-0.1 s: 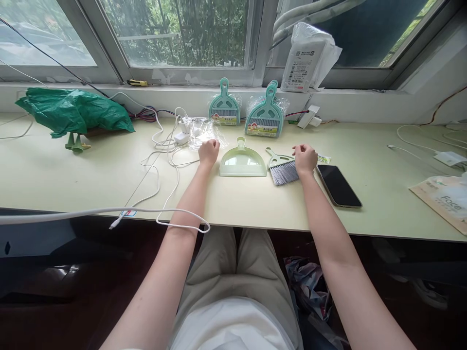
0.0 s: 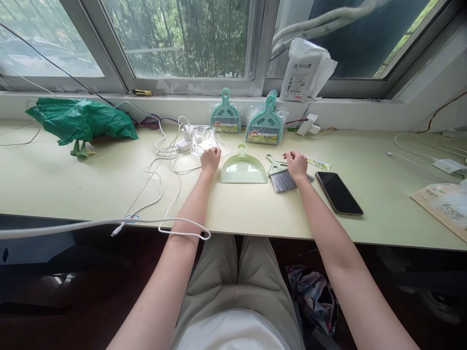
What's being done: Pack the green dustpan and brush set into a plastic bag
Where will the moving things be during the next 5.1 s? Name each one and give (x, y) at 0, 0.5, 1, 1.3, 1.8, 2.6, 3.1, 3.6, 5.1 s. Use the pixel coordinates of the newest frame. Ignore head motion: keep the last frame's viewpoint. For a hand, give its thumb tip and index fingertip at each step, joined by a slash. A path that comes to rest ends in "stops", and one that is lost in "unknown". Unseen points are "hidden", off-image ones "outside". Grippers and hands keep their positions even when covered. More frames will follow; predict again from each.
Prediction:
green dustpan: (244, 170) (244, 170) (244, 170) (244, 170) (244, 170) (244, 170) (244, 170) (249, 170) (273, 178)
left hand: (218, 148)/(220, 157) (219, 149)/(221, 159) (222, 148)/(224, 158) (224, 148)/(225, 158) (225, 149)/(225, 159) (224, 151)/(225, 161) (226, 153)/(226, 162) (231, 161)/(229, 166) (249, 168)/(254, 159)
right hand: (288, 153)/(282, 156) (261, 146)/(260, 142) (264, 143)/(263, 138) (265, 143)/(262, 140) (271, 146)/(267, 147) (294, 153)/(291, 158) (279, 163)/(282, 164) (278, 169)/(282, 169) (264, 169)/(266, 166)

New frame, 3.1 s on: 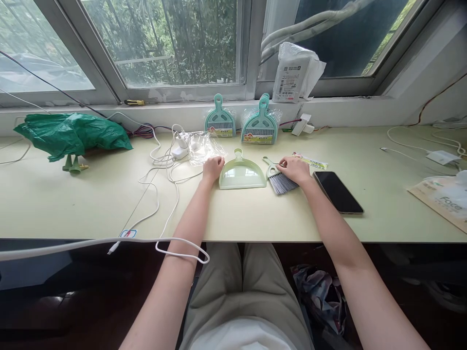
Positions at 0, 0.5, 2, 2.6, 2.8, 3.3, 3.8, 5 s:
green dustpan: (242, 174) (247, 175) (271, 181) stops
left hand: (223, 158)/(223, 167) (228, 167)/(227, 172) (247, 173)/(251, 163) (248, 174)/(251, 168) (250, 175)/(254, 168) (249, 173)/(253, 172) stops
right hand: (277, 166)/(280, 166) (276, 172)/(280, 171) (262, 173)/(264, 170) (260, 175)/(262, 173) stops

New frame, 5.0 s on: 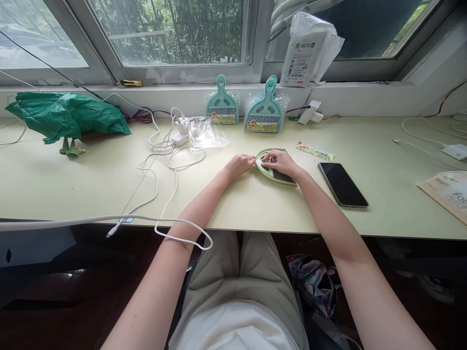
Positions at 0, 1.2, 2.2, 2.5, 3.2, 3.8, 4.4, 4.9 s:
green dustpan: (274, 168) (267, 162) (252, 152) (253, 153) (249, 152) stops
green hand brush with grey bristles: (275, 168) (267, 163) (249, 151) (250, 152) (248, 151) stops
colorful paper label strip: (315, 152) (315, 152) (297, 149) (288, 153) (289, 157) (290, 158) (293, 139) (248, 160)
left hand: (248, 163)/(252, 164) (260, 145)/(266, 147) (244, 150)/(238, 142) (241, 150)/(241, 144) (237, 147)/(239, 148) (237, 146)/(239, 148) (238, 148)/(240, 148) (241, 147)/(243, 147)
right hand: (261, 165)/(263, 163) (263, 150)/(267, 152) (286, 156)/(284, 151) (283, 154)/(280, 154) (292, 155)/(298, 147) (296, 157)/(298, 150) (301, 136)/(300, 135) (256, 156)/(260, 154)

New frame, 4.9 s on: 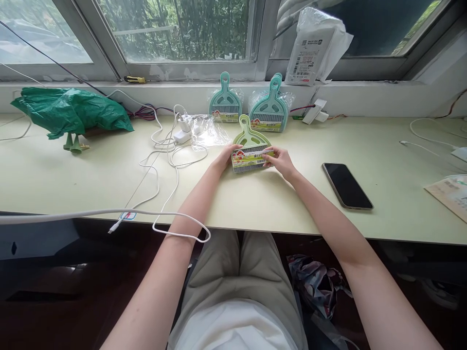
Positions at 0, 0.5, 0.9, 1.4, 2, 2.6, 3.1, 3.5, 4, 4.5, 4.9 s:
green dustpan: (250, 150) (252, 149) (252, 149) (254, 149) (255, 149) (255, 149) (255, 149) (255, 149) (256, 141) (261, 138) (261, 140)
green hand brush with grey bristles: (249, 147) (250, 147) (251, 147) (253, 147) (253, 147) (254, 147) (253, 147) (254, 147) (253, 139) (258, 135) (258, 137)
colorful paper label strip: (251, 158) (253, 160) (255, 160) (257, 159) (257, 160) (257, 160) (257, 160) (258, 160) (259, 151) (266, 147) (265, 149)
left hand: (244, 146)/(245, 146) (246, 157)/(247, 145) (247, 158)/(247, 146) (247, 159)/(247, 146) (248, 158)/(249, 144) (248, 158)/(249, 144) (248, 159)/(248, 143) (248, 158)/(249, 144) (246, 152)/(245, 137) (253, 150)/(251, 137) (248, 157)/(251, 141)
right hand: (259, 155)/(263, 153) (259, 157)/(263, 155) (265, 156)/(265, 151) (269, 152)/(272, 146) (271, 151)/(272, 146) (272, 152)/(273, 146) (271, 151)/(272, 145) (272, 152)/(273, 146) (283, 139)/(273, 141) (263, 148)/(263, 149) (264, 149)/(264, 150)

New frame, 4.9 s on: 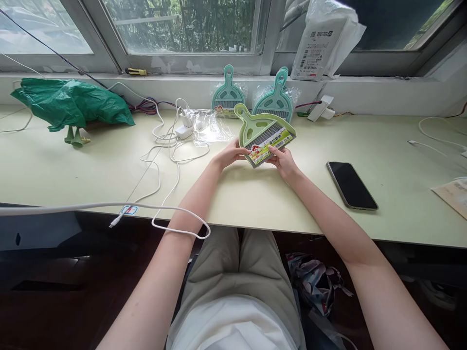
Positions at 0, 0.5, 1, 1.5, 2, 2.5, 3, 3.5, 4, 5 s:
green dustpan: (264, 136) (264, 135) (264, 136) (264, 136) (264, 137) (264, 137) (263, 139) (262, 141) (262, 142) (257, 148)
green hand brush with grey bristles: (261, 133) (261, 133) (261, 133) (261, 133) (261, 134) (261, 134) (260, 136) (259, 139) (259, 140) (254, 146)
clear plastic bag: (209, 127) (209, 127) (209, 127) (209, 127) (209, 127) (209, 127) (209, 127) (210, 127) (222, 133) (220, 117)
left hand: (251, 153)/(254, 138) (251, 153)/(253, 139) (252, 153)/(253, 140) (252, 153)/(253, 141) (251, 153)/(253, 141) (251, 154)/(255, 140) (240, 129)/(245, 135) (226, 144)/(228, 134) (216, 148)/(223, 150) (216, 135)/(219, 134)

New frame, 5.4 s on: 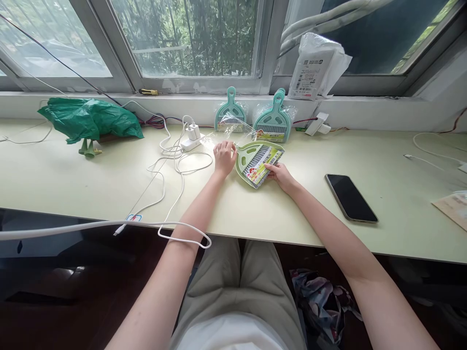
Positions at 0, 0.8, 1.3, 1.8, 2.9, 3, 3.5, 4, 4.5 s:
green dustpan: (258, 161) (263, 152) (266, 149) (269, 146) (273, 143) stops
green hand brush with grey bristles: (255, 159) (261, 149) (264, 146) (266, 143) (270, 141) stops
colorful paper label strip: (265, 166) (269, 159) (271, 157) (273, 155) (278, 154) stops
clear plastic bag: (235, 129) (240, 129) (247, 126) (255, 128) (261, 130) (262, 130) (264, 132) stops
left hand: (235, 151)/(236, 151) (224, 140)/(208, 132) (252, 149)/(252, 144) (256, 152)/(260, 154) (268, 159)/(264, 148) (269, 161)/(264, 150) (262, 159)/(259, 150) (262, 152)/(262, 151) (266, 157)/(265, 154)
right hand: (263, 165)/(261, 165) (268, 158)/(267, 159) (271, 156)/(270, 157) (272, 155)/(271, 156) (275, 154)/(274, 154) stops

